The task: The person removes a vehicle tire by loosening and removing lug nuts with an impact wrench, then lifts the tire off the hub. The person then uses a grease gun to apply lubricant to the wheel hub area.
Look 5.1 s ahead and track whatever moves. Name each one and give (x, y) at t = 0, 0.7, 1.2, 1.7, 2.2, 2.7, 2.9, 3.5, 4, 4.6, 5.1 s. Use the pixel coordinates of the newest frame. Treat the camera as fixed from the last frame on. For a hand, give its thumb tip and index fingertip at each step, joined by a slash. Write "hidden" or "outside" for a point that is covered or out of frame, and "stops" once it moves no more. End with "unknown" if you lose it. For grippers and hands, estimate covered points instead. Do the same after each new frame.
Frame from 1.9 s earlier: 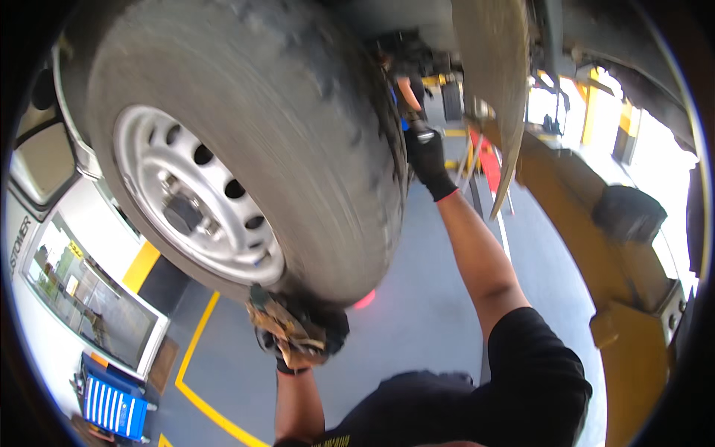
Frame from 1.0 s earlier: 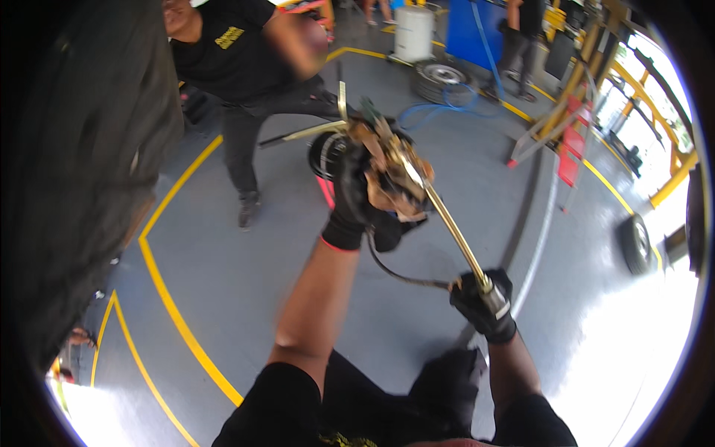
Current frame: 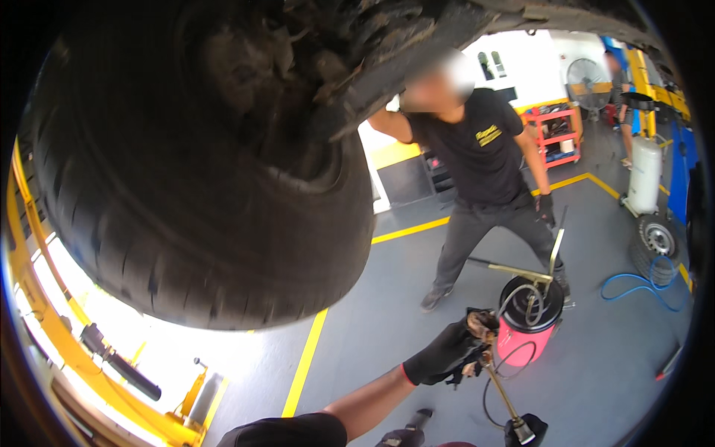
grease gun with brass nozzle tube: (508, 405) (458, 435) (458, 430) (494, 373) (413, 230) (412, 197) (412, 197) hidden hidden (433, 150) (439, 159)
dirty black and tan rag: (477, 341) (434, 369) (432, 371) (389, 359) (282, 384) (288, 386) (289, 387) (282, 352) (350, 332) (411, 254) (427, 218)
left hand: (480, 339)/(489, 331) (437, 356)/(450, 349) (436, 365)/(445, 361) (380, 344)/(388, 331) (276, 370)/(264, 341) (292, 381)/(284, 352) (295, 379)/(286, 351) (294, 348)/(276, 320) (320, 308)/(340, 298) (395, 235)/(405, 225) (439, 212)/(433, 191)
right hand: (508, 420)/(512, 429) outside outside (479, 408)/(492, 396) (402, 282)/(438, 261) (424, 244)/(440, 214) (429, 245)/(440, 214) (436, 161)/(442, 126) (443, 135)/(428, 149) (474, 128)/(465, 175) (462, 162)/(440, 155)

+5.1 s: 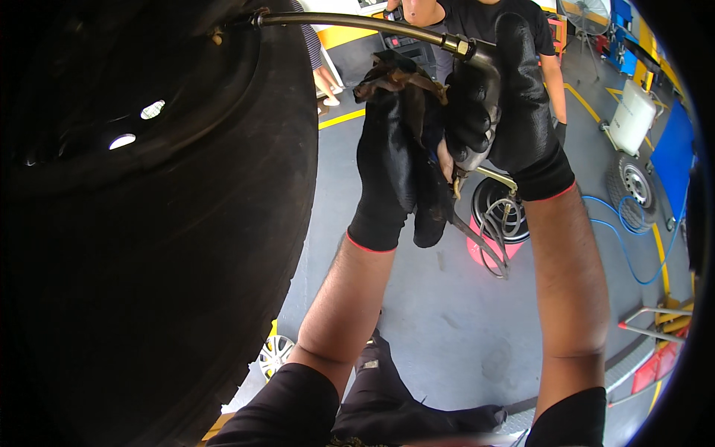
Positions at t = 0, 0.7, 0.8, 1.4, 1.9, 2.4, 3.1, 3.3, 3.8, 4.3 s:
grease gun with brass nozzle tube: (445, 42) (440, 40) (438, 42) (440, 43) (416, 52) (441, 78) (416, 60) (455, 65) (403, 78) (415, 141)
dirty black and tan rag: (419, 129) (418, 117) (413, 117) (435, 133) (389, 225) (348, 306) (382, 315) (384, 310) (384, 317) (366, 308)
left hand: (440, 121)/(430, 88) (441, 85)/(446, 62) (394, 85)/(417, 71) (411, 91)/(405, 72) (404, 210)/(399, 197) (369, 299)/(359, 286) (407, 319)/(385, 285) (416, 314)/(386, 279) (343, 291)/(365, 282) (338, 278)/(359, 269)
right hand: (483, 54)/(446, 37) (484, 33)/(438, 53) (501, 20)/(458, 52) (465, 75)/(449, 24) (470, 96)/(437, 75) (475, 134)/(470, 96) (467, 95)/(461, 65) (548, 113)/(479, 109) (433, 138)/(440, 118) (451, 204)/(463, 170)

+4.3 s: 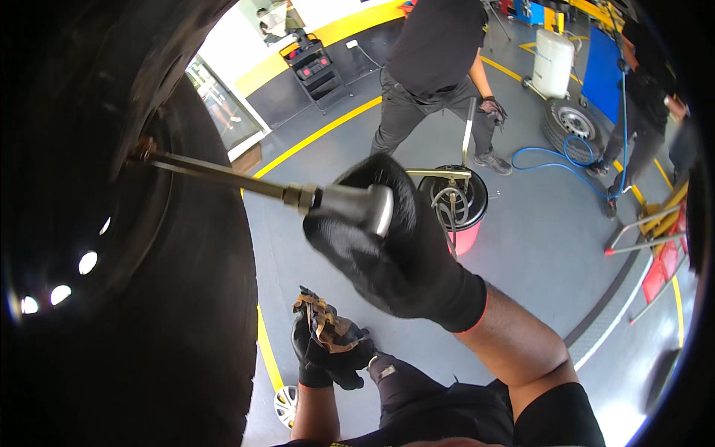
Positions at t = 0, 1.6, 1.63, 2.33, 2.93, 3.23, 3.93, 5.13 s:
grease gun with brass nozzle tube: (274, 191) (269, 199) (269, 197) (291, 167) (283, 195) (275, 203) (282, 222) (284, 191)
dirty black and tan rag: (335, 333) (351, 341) (351, 341) (353, 341) (352, 344) (349, 343) (350, 346) (352, 338)
left hand: (300, 314)/(316, 301) (323, 326)/(331, 312) (322, 324)/(331, 311) (335, 331)/(330, 313) (324, 330)/(331, 314) (317, 328)/(329, 312) (308, 334)/(320, 318) (306, 327)/(310, 306)
right hand: (315, 231)/(328, 197) (296, 256)/(323, 211) (296, 251)/(323, 209) (353, 241)/(354, 177) (298, 250)/(325, 245) (291, 264)/(314, 260) (295, 269)/(336, 269) (295, 247)/(317, 228)

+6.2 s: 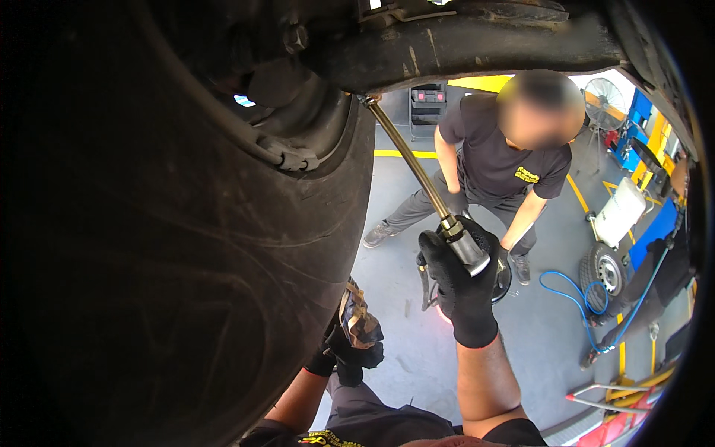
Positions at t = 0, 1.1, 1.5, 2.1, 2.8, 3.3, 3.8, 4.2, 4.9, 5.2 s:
grease gun with brass nozzle tube: (433, 198) (412, 158) (413, 162) (418, 168) (415, 173) (408, 188) (409, 190) (408, 194) (429, 176) (437, 188)
left hand: (338, 294)/(351, 288) (357, 302)/(370, 289) (359, 300)/(369, 286) (360, 306)/(366, 291) (339, 291)/(358, 283) (346, 305)/(352, 290) (340, 300)/(351, 288) (340, 297)/(356, 286) (336, 293)/(353, 275) (327, 301)/(345, 284)
right hand: (425, 252)/(423, 231) (403, 234)/(394, 201) (405, 235)/(398, 205) (407, 229)/(406, 207) (402, 225)/(401, 211) (398, 218)/(416, 229) (398, 220)/(408, 230) (394, 235)/(395, 227) (414, 212)/(415, 217) (424, 226)/(425, 221)

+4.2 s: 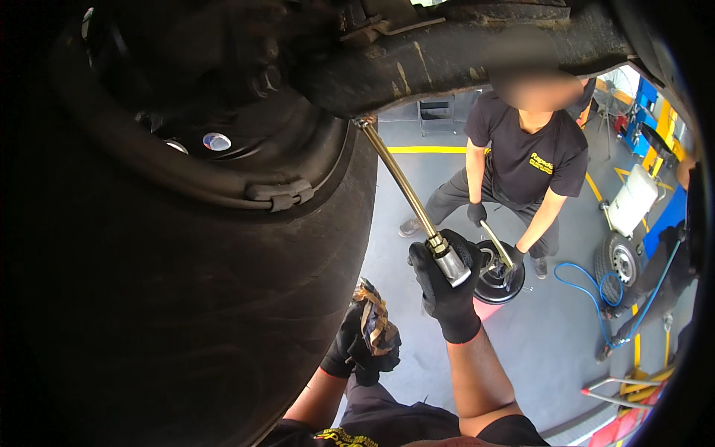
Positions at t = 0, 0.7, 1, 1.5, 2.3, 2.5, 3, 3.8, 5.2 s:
grease gun with brass nozzle tube: (421, 215) (442, 196) (450, 206) (459, 216) (479, 294) (478, 306) (501, 347) (530, 365) (547, 393)
dirty black and tan rag: (378, 327) (379, 326) (376, 334) (419, 314) (430, 275) (443, 288) (444, 324) (467, 332) (549, 354)
left hand: (359, 307)/(374, 296) (355, 306)/(371, 288) (347, 315)/(364, 298) (415, 319)/(413, 287) (395, 254)/(410, 238) (404, 265)/(422, 244) (411, 302)/(426, 283) (443, 333)/(446, 311) (544, 330)/(559, 333)
right hand: (410, 254)/(409, 248) (428, 233)/(429, 236) (438, 244)/(439, 238) (452, 256)/(451, 248) (469, 343)/(467, 336) (470, 350)/(470, 338) (499, 383)/(518, 365) (521, 395)/(529, 389) (542, 409)/(538, 409)

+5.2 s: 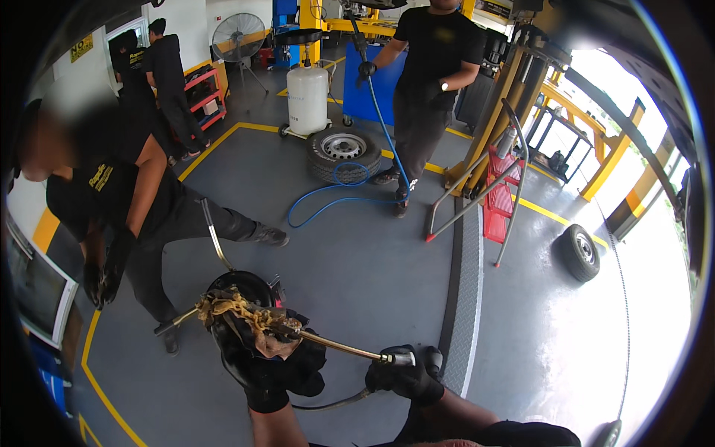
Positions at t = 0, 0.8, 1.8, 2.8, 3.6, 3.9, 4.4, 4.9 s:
grease gun with brass nozzle tube: (355, 351) (345, 355) (360, 282) (435, 291) (312, 189) (262, 182) (180, 200) (177, 175)
dirty black and tan rag: (268, 333) (245, 366) (254, 399) (266, 404) (288, 289) (247, 268) (214, 232) (273, 175)
left hand: (218, 324)/(237, 301) (199, 350)/(217, 328) (212, 397)/(219, 372) (219, 388)/(232, 370) (252, 287)/(254, 280) (224, 266)/(228, 266) (198, 248)/(192, 251) (286, 165)/(274, 188)
right hand: (381, 369)/(378, 372) (376, 358)/(377, 364) (384, 328)/(380, 333) (460, 300)/(448, 312) (335, 177)/(335, 189) (281, 168)/(282, 178) (188, 183)/(193, 186) (187, 160)/(189, 170)

